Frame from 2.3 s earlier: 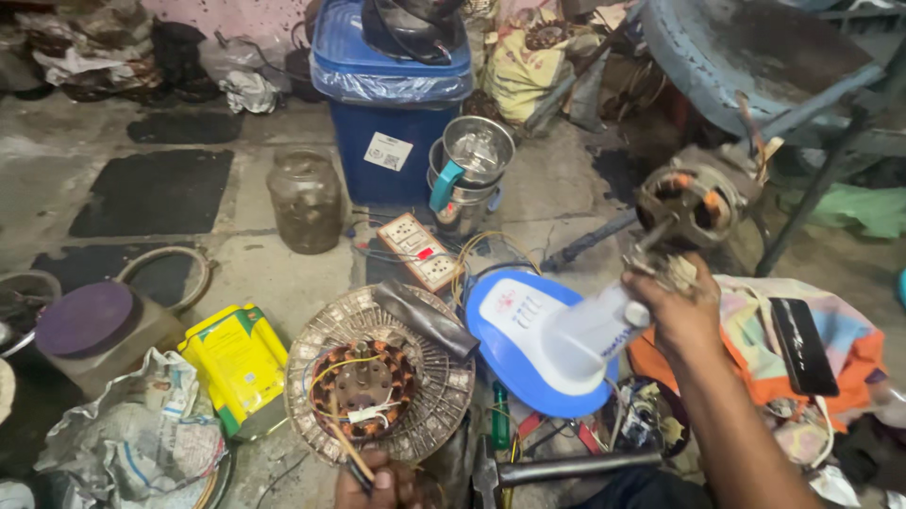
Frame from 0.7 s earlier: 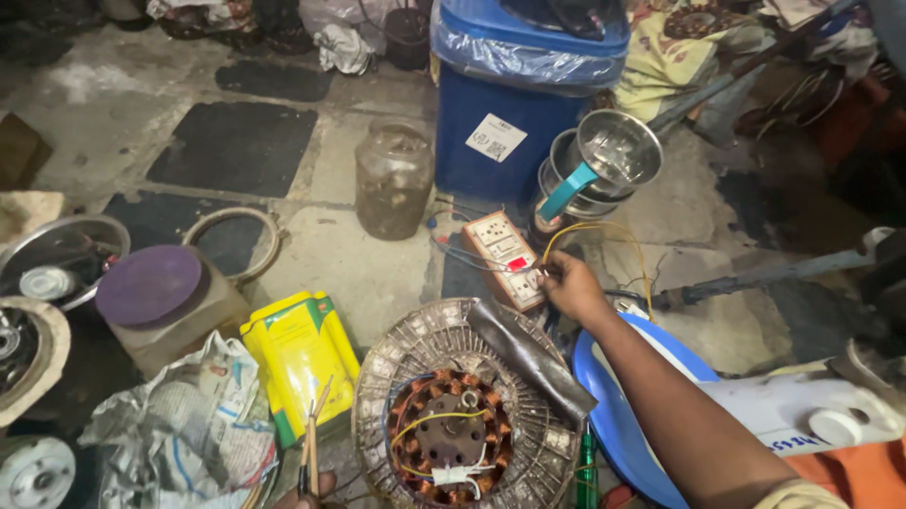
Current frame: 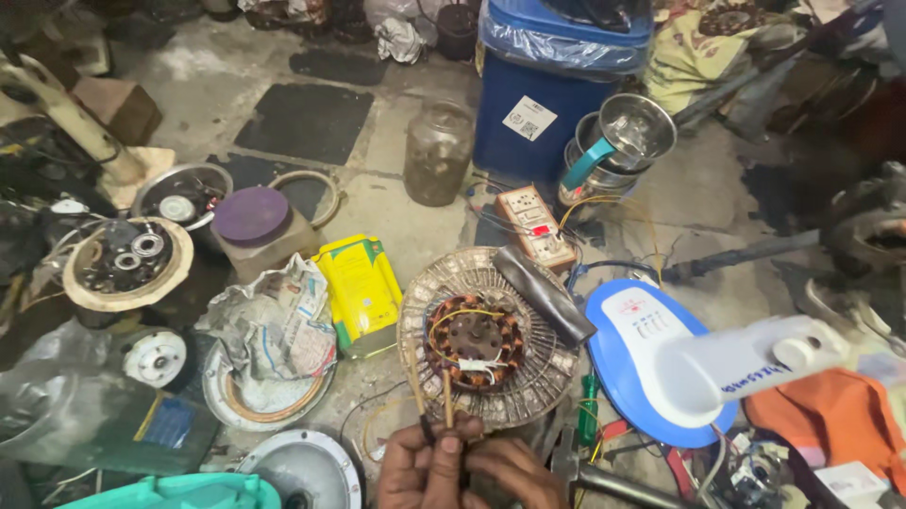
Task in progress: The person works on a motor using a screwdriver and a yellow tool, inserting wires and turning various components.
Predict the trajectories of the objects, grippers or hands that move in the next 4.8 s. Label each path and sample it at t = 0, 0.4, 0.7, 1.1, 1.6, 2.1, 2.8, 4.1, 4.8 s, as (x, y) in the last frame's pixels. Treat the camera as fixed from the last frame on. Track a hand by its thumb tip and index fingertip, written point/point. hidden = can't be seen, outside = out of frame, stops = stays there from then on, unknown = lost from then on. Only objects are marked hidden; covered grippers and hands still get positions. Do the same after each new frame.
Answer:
test probe with black lead: (420, 407) (426, 371) (367, 363) hidden hidden hidden hidden hidden hidden
test probe with black lead: (449, 406) (533, 382) (550, 376) (578, 370) (560, 372) (547, 368) (527, 368) (527, 370) (565, 425)
left hand: (449, 441)/(443, 433) (398, 406)/(402, 388) (360, 381)/(363, 371) (401, 312)/(402, 311) (410, 308)/(413, 305) (410, 308)/(411, 308) (411, 310)/(412, 308) (386, 303)/(386, 299) (446, 464)/(452, 457)
right hand: (480, 490)/(471, 458) (554, 438)/(548, 404) (568, 425)/(562, 396) (598, 412)/(584, 387) (579, 409)/(571, 384) (560, 400)/(553, 377) (550, 403)/(548, 390) (544, 408)/(544, 389) (572, 492)/(571, 477)

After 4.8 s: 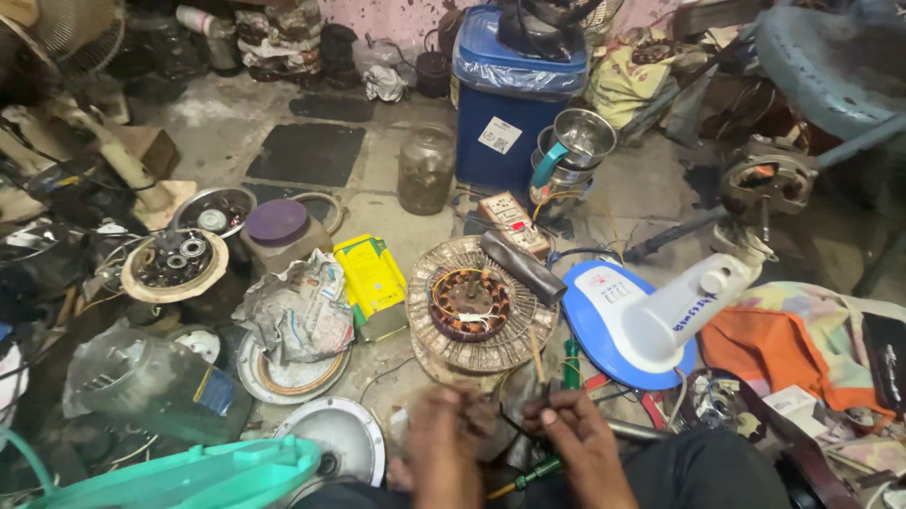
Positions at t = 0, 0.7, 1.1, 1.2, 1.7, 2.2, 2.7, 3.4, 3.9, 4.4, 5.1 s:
copper-wound motor stator with purple rim: (469, 303) (469, 303) (469, 303) (469, 303) (469, 303) (469, 303) (455, 309) (561, 400) (556, 407) (522, 420) (453, 451)
test probe with black lead: hidden (520, 380) (522, 372) (492, 372) (342, 389) (330, 396) hidden hidden hidden hidden hidden
test probe with black lead: (539, 368) (530, 381) (532, 369) (497, 374) (347, 393) (339, 387) hidden hidden hidden hidden hidden
test lead power plug: hidden hidden hidden hidden (525, 240) (533, 241) (529, 274) hidden hidden hidden hidden
left hand: (446, 396)/(451, 393) (518, 417)/(518, 409) (519, 401)/(517, 390) (510, 401)/(512, 391) (354, 412)/(366, 416) (349, 405)/(327, 409) (454, 301)/(412, 287) (571, 433)/(473, 349) (508, 406)/(486, 364) (420, 365)/(462, 359) (395, 371)/(435, 385)
right hand: (549, 418)/(548, 408) (543, 432)/(532, 423) (546, 408)/(537, 395) (518, 419)/(508, 400) (520, 246)/(533, 239) (531, 246)/(549, 249) (590, 375)/(595, 355) (570, 448)/(547, 381) (568, 457)/(555, 386) (531, 473)/(540, 408) (488, 506)/(500, 443)

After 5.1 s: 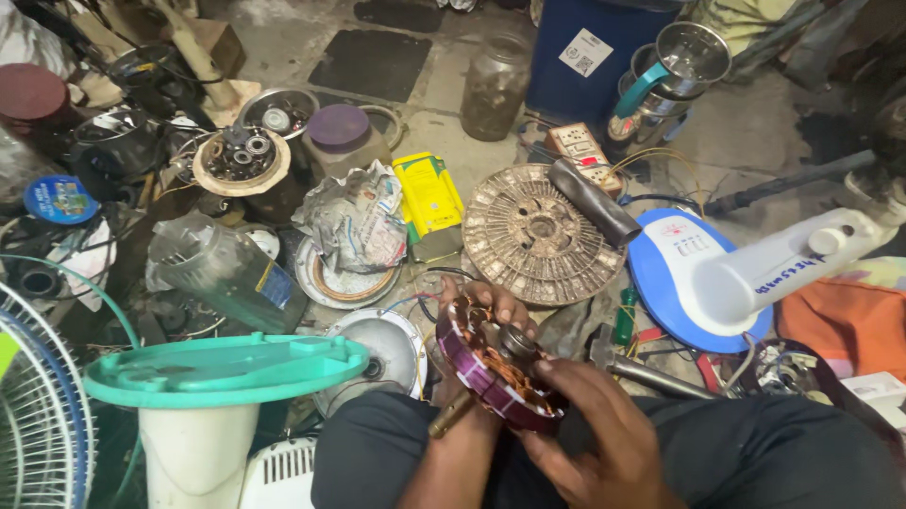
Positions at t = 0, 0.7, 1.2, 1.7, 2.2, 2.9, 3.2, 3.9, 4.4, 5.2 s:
copper-wound motor stator with purple rim: (498, 366) (483, 382) (406, 369) (457, 357) (453, 352) (445, 353) (443, 355) (444, 364) (445, 361) (440, 387)
metal hammer: (630, 368) (630, 368) (632, 366) (595, 363) (596, 363) (589, 364) (586, 366) (596, 373) (590, 369) (605, 358)
left hand: (446, 281)/(487, 301) (476, 277)/(499, 312) (418, 281)/(445, 300) (436, 284)/(472, 298) (441, 285)/(458, 296) (439, 269)/(456, 291) (441, 268)/(455, 290) (446, 270)/(456, 301) (441, 266)/(452, 297) (447, 273)/(457, 321)
right hand: (526, 425)/(551, 367) (497, 466)/(513, 431) (670, 375)/(673, 349) (615, 394)/(621, 390) (618, 401)/(623, 398) (609, 409)/(619, 404) (604, 412)/(600, 409) (615, 417)/(625, 410) (600, 408)/(586, 391) (572, 429)/(577, 414)

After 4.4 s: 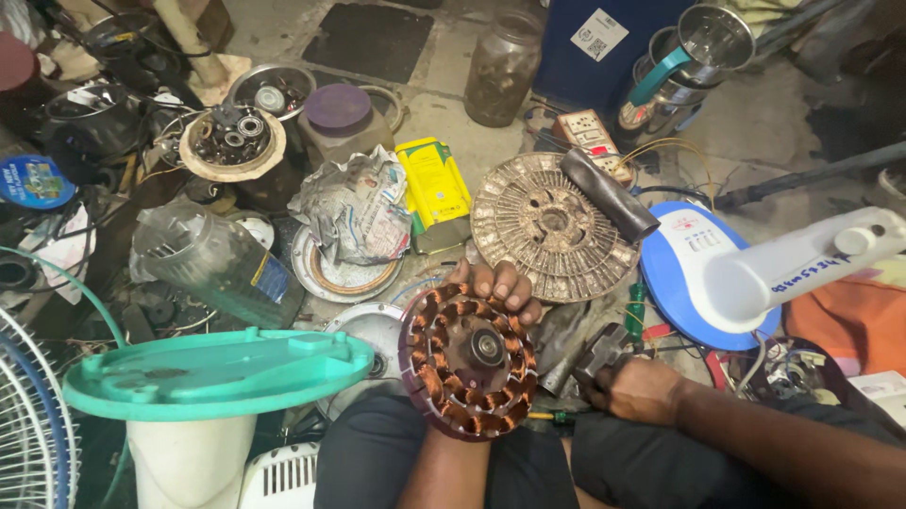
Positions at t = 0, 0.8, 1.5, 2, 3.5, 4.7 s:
copper-wound motor stator with purple rim: (469, 361) (468, 390) (441, 367) (433, 359) (449, 354) (462, 358)
small yellow screwdriver: hidden (586, 414) (596, 381) (581, 416) (539, 414) (583, 393)
left hand: (464, 261)/(479, 296) (474, 271)/(488, 321) (446, 262)/(453, 298) (431, 295)/(440, 295) (445, 260)/(458, 291) (464, 255)/(478, 295)
right hand: (612, 402)/(597, 383) (589, 424)/(593, 410) (633, 400)/(623, 392) (579, 430)/(563, 399) (550, 436)/(531, 415) (586, 398)/(565, 381)

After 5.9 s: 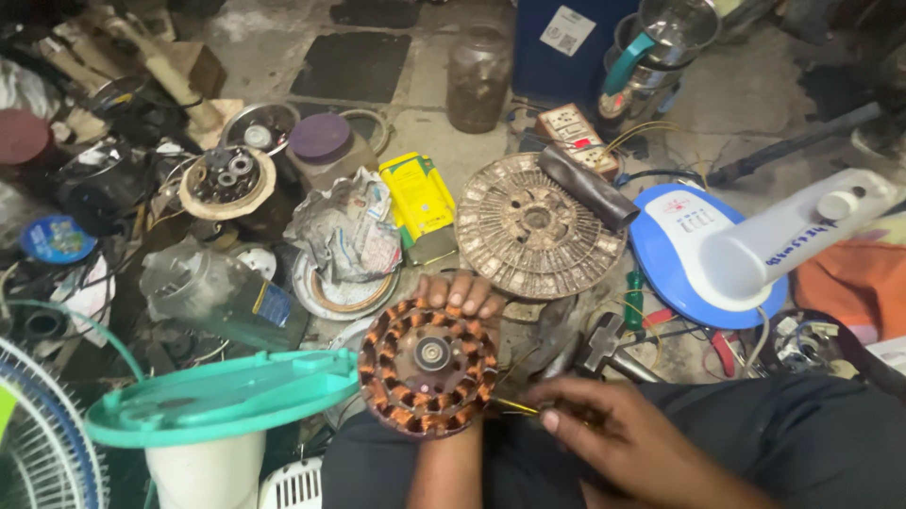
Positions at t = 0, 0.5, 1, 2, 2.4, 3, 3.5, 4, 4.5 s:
copper-wound motor stator with purple rim: (428, 366) (438, 363) (441, 366) (455, 370) (464, 379) (463, 374) (442, 373) (435, 380) (442, 371)
small yellow screwdriver: (541, 411) (538, 407) (543, 407) (575, 362) (548, 369) (525, 379) (553, 378) (537, 386) (535, 387)
left hand: (422, 273)/(434, 299) (431, 269)/(446, 301) (432, 269)/(448, 306) (462, 272)/(472, 314) (474, 280)/(484, 322) (473, 279)/(486, 320) (459, 282)/(461, 317) (453, 280)/(453, 320) (460, 280)/(463, 314)
right hand: (544, 419)/(523, 402) (555, 422)/(538, 403) (558, 421)/(541, 401) (611, 366)/(590, 344) (583, 363)/(554, 346) (561, 366)/(520, 359) (630, 406)/(572, 373) (605, 408)/(557, 381) (592, 412)/(551, 388)

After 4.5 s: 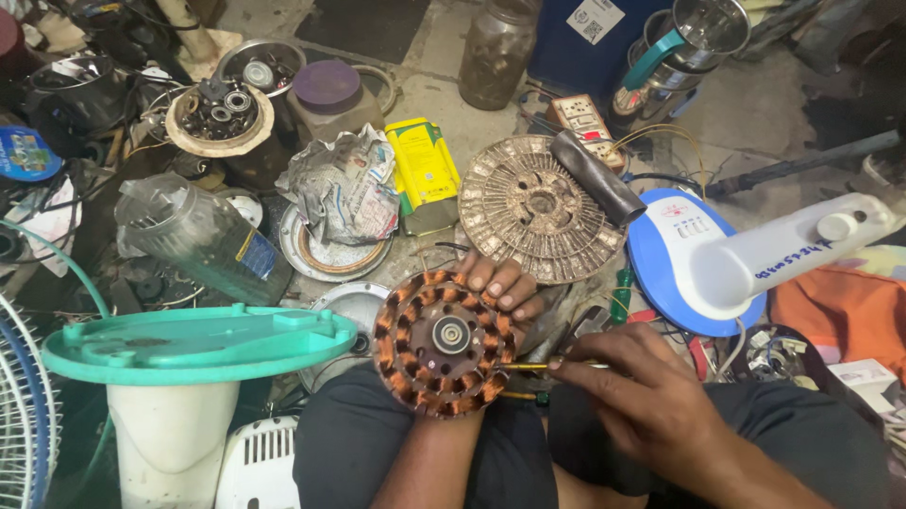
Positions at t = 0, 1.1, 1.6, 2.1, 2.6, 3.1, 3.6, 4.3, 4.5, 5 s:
copper-wound motor stator with purple rim: (443, 344) (479, 346) (477, 362) (468, 361) (473, 355) (483, 357) (511, 347) (556, 297) (543, 312) (554, 319)
small yellow screwdriver: (541, 366) (582, 379) (537, 411) (536, 426) (536, 442) (522, 432) (562, 341) (614, 296) (604, 310) (642, 318)
left hand: (469, 254)/(472, 288) (501, 272)/(510, 302) (520, 272)/(520, 314) (504, 272)/(502, 311) (512, 268)/(510, 306) (522, 273)/(525, 310) (516, 277)/(540, 283) (503, 256)/(556, 241) (501, 260)/(558, 256) (505, 268)/(546, 251)
right hand: (595, 396)/(559, 368) (636, 407)/(603, 362) (538, 412)/(518, 384) (562, 370)/(548, 353) (524, 425)/(522, 391) (540, 432)/(519, 416) (529, 360)/(537, 307) (581, 304)/(585, 280) (582, 315)/(580, 319) (590, 317)/(587, 309)

